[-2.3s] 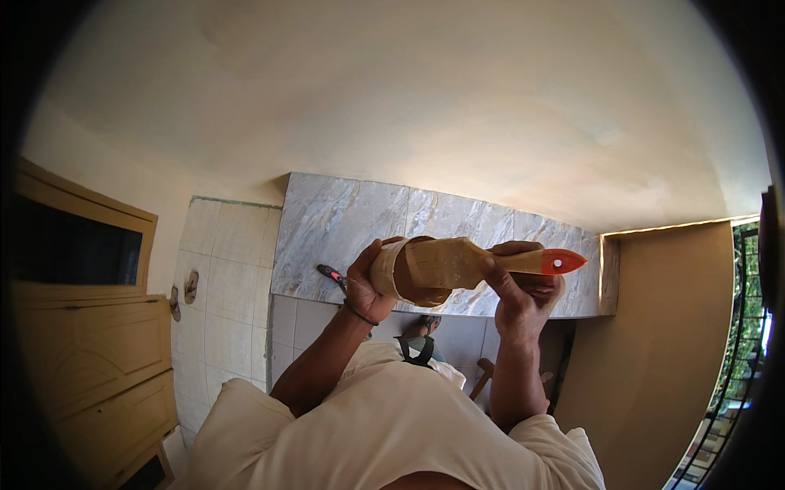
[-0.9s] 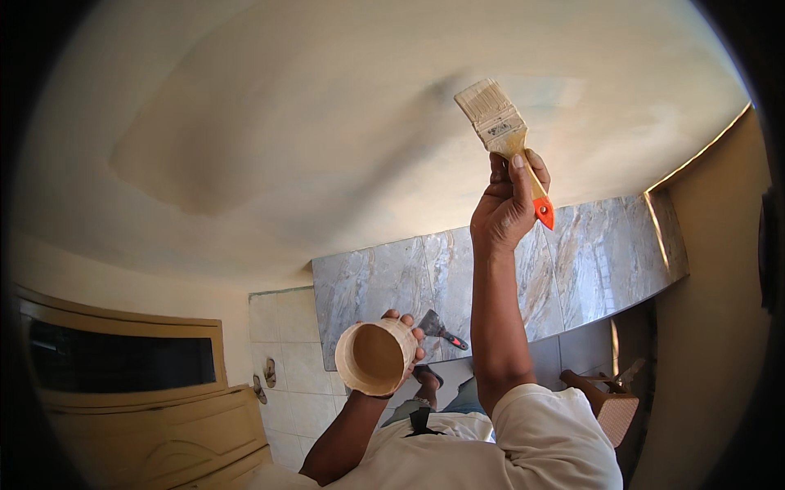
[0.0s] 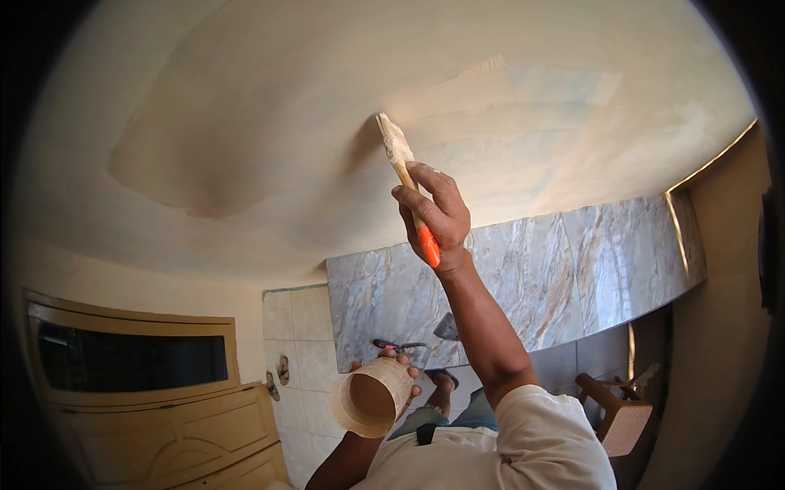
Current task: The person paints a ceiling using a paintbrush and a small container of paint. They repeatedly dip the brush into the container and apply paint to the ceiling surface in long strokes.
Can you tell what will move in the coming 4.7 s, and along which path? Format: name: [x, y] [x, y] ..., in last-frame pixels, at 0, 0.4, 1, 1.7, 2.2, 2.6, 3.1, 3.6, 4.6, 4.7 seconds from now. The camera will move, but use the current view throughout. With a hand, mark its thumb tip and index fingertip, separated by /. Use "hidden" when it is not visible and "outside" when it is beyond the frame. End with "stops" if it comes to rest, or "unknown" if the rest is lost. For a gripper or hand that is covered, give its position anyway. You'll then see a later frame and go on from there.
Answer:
wooden paintbrush with orange handle tip: [404, 173] [496, 121] [426, 114] [441, 132] [476, 114] [305, 198] [560, 128] [572, 138] [516, 94] [539, 89]
small beige paint cup: [373, 396] [365, 401] [365, 409] [336, 422] [326, 420] [322, 413] [363, 409] [385, 411] [375, 414] [376, 414]
left hand: [351, 363]/[387, 354] [343, 368]/[378, 360] [343, 376]/[378, 368] [314, 393]/[342, 384] [305, 391]/[331, 382] [302, 384]/[328, 376] [346, 379]/[379, 370] [366, 378]/[403, 367] [355, 384]/[390, 374] [355, 384]/[390, 374]
right hand: [400, 200]/[397, 191] [473, 140]/[475, 132] [409, 147]/[406, 132] [423, 148]/[421, 141] [449, 124]/[445, 115] [316, 215]/[310, 213] [537, 143]/[542, 135] [564, 144]/[570, 142] [514, 107]/[524, 102] [538, 101]/[549, 98]

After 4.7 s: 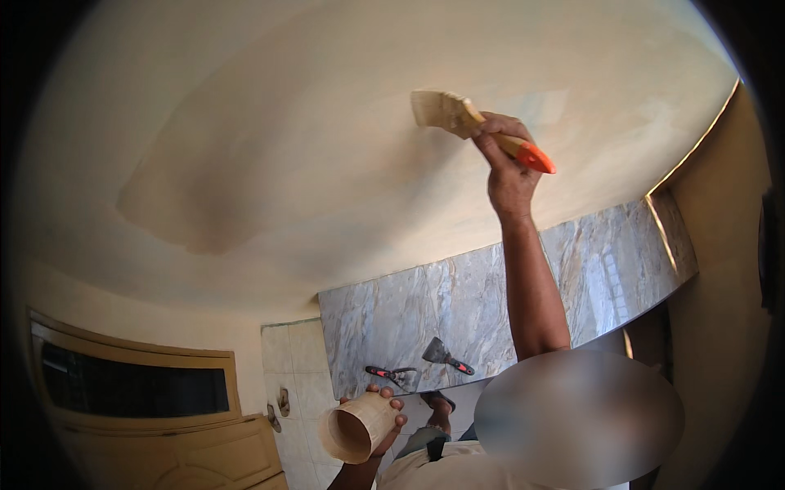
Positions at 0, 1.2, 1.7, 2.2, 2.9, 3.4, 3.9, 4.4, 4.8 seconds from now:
wooden paintbrush with orange handle tip: [477, 124] [517, 134] [400, 172] [630, 131] [525, 285] [505, 312] [453, 198] [397, 205] [309, 245]
small beige paint cup: [359, 426] [402, 413] [386, 425] [376, 424] [390, 422] [360, 418] [323, 429] [308, 438] [303, 436]
left hand: [340, 399]/[371, 389] [381, 384]/[419, 373] [364, 394]/[400, 383] [358, 395]/[391, 384] [372, 392]/[407, 382] [346, 389]/[372, 381] [307, 403]/[329, 395] [293, 414]/[313, 405] [291, 411]/[309, 402]
right hand: [477, 135]/[486, 131] [514, 152]/[522, 148] [406, 195]/[408, 186] [615, 129]/[621, 127] [552, 287]/[540, 282] [528, 331]/[522, 325] [452, 219]/[442, 221] [388, 216]/[380, 224] [312, 246]/[311, 260]

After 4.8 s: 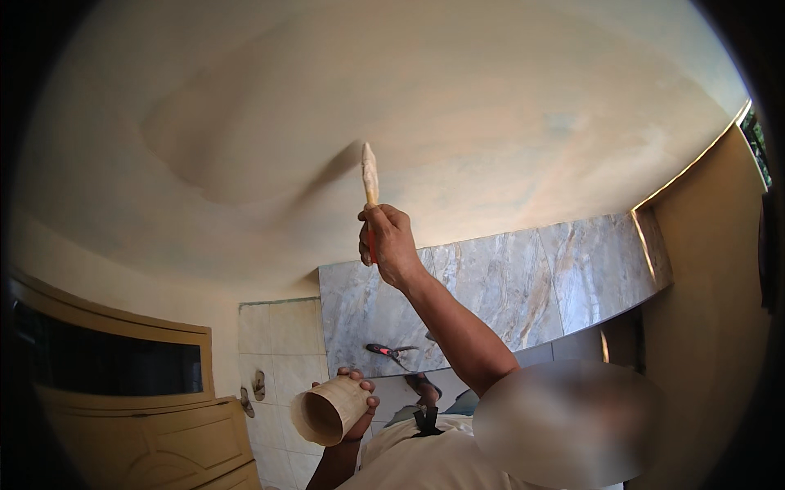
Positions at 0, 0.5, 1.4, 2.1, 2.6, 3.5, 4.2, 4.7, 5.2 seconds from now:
wooden paintbrush with orange handle tip: [372, 196] [291, 171] [492, 161] [316, 196] [452, 155] [231, 221] [240, 191] [456, 101] [181, 207]
small beige paint cup: [329, 410] [324, 421] [366, 421] [333, 432] [321, 430] [303, 434] [307, 417] [310, 409] [284, 431]
left hand: [314, 383]/[339, 372] [306, 398]/[328, 385] [345, 396]/[374, 381] [316, 410]/[336, 394] [302, 407]/[321, 394] [287, 416]/[298, 398] [292, 396]/[305, 379] [288, 387]/[305, 373] [274, 419]/[277, 398]
right hand: [378, 197]/[369, 212] [291, 176]/[289, 192] [472, 166]/[462, 174] [315, 199]/[312, 216] [439, 153]/[428, 162] [231, 221]/[232, 236] [248, 193]/[246, 211] [471, 111]/[443, 120] [185, 201]/[185, 218]

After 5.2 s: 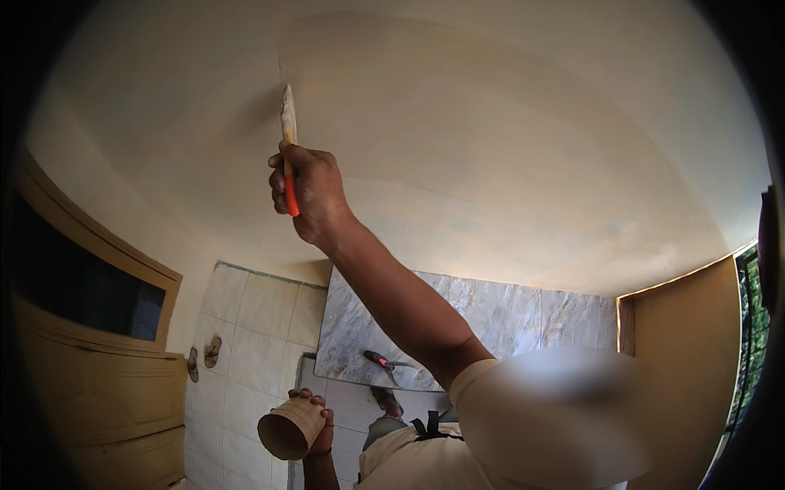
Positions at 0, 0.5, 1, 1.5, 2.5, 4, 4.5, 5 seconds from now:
wooden paintbrush with orange handle tip: [290, 141] [615, 199] [548, 167] [596, 238] [578, 277] [539, 238] [541, 234] [528, 218]
small beige paint cup: [292, 429] [330, 395] [374, 416] [349, 422] [418, 405] [431, 402] [410, 406] [398, 405]
left hand: [281, 412]/[291, 390] [319, 374]/[344, 356] [363, 389]/[392, 376] [338, 396]/[364, 383] [408, 375]/[439, 369] [419, 372]/[450, 365] [397, 375]/[429, 368] [386, 376]/[419, 368]
right hand: [299, 136]/[287, 157] [625, 208]/[617, 211] [540, 163]/[524, 174] [596, 240]/[589, 245] [576, 279]/[562, 283] [545, 240]/[525, 252] [547, 235]/[528, 243] [535, 214]/[513, 230]

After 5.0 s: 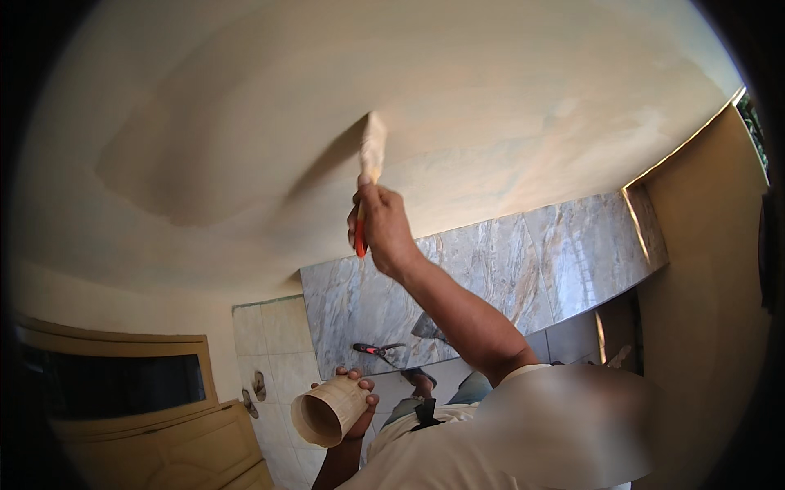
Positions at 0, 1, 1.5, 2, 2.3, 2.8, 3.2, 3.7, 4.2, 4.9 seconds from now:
wooden paintbrush with orange handle tip: [368, 178] [421, 150] [437, 238] [580, 146] [555, 142] [573, 188] [541, 149] [562, 153] [565, 174] [602, 142]
small beige paint cup: [329, 410] [315, 427] [332, 419] [442, 413] [464, 418] [442, 413] [413, 418] [410, 417] [417, 418] [431, 418]
left hand: [313, 385]/[338, 372] [298, 406]/[317, 393] [319, 398]/[337, 381] [420, 388]/[450, 369] [440, 394]/[468, 374] [421, 388]/[450, 371] [393, 393]/[421, 376] [391, 392]/[419, 376] [396, 392]/[426, 375] [409, 394]/[437, 377]
right hand: [371, 169]/[359, 199] [412, 146]/[392, 164] [438, 243]/[434, 256] [580, 149]/[568, 164] [551, 146]/[549, 162] [574, 193]/[561, 201] [536, 148]/[524, 159] [556, 151]/[545, 163] [561, 183]/[563, 183] [599, 150]/[608, 151]

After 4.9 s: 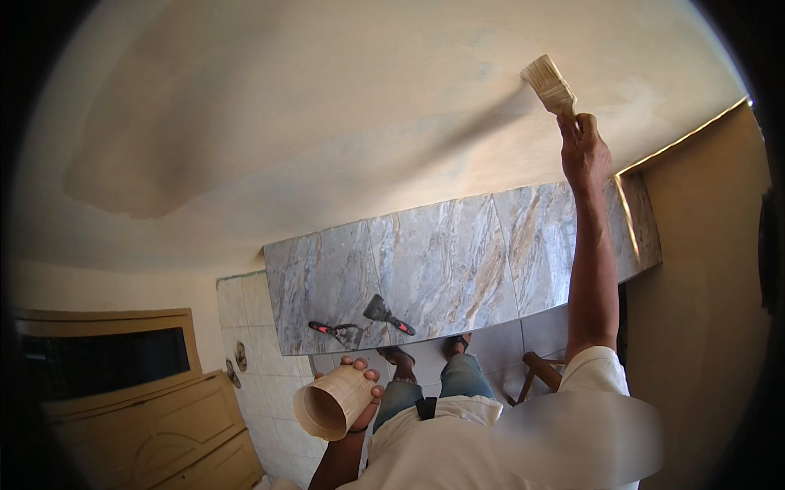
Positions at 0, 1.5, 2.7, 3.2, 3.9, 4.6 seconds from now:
wooden paintbrush with orange handle tip: [565, 111] [518, 133] [474, 95] [486, 82] [530, 76] [320, 166]
small beige paint cup: [334, 402] [327, 403] [314, 407] [312, 406] [310, 394] [317, 396]
left hand: [317, 373]/[343, 361] [311, 374]/[339, 363] [300, 379]/[327, 367] [295, 379]/[321, 368] [296, 366]/[322, 355] [303, 367]/[329, 356]
right hand: [560, 120]/[575, 123] [510, 141]/[507, 158] [453, 112]/[459, 129] [462, 81]/[449, 109] [550, 80]/[529, 100] [333, 153]/[337, 176]

